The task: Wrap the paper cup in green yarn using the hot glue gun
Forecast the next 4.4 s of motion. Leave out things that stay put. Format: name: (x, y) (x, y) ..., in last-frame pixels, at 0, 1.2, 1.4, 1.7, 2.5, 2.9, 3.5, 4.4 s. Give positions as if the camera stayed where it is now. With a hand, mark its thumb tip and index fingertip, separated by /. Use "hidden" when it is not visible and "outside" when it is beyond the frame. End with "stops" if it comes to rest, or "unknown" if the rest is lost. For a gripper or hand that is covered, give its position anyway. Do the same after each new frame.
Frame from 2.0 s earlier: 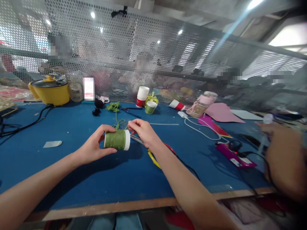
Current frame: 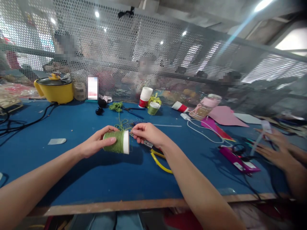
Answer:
paper cup wrapped in green yarn: (117, 142) (121, 145) (120, 142) (119, 139) (113, 131) stops
left hand: (117, 138)/(119, 134) (121, 151)/(121, 135) (121, 149)/(120, 134) (120, 147)/(119, 132) (113, 139)/(112, 125) (113, 139)/(114, 127) (114, 139)/(113, 125) (114, 137)/(111, 125)
right hand: (130, 131)/(132, 134) (141, 120)/(142, 124) (147, 131)/(148, 131) (146, 130)/(146, 128) (138, 132)/(142, 136) (138, 133)/(143, 138) (140, 134)/(144, 140) (140, 137)/(144, 143)

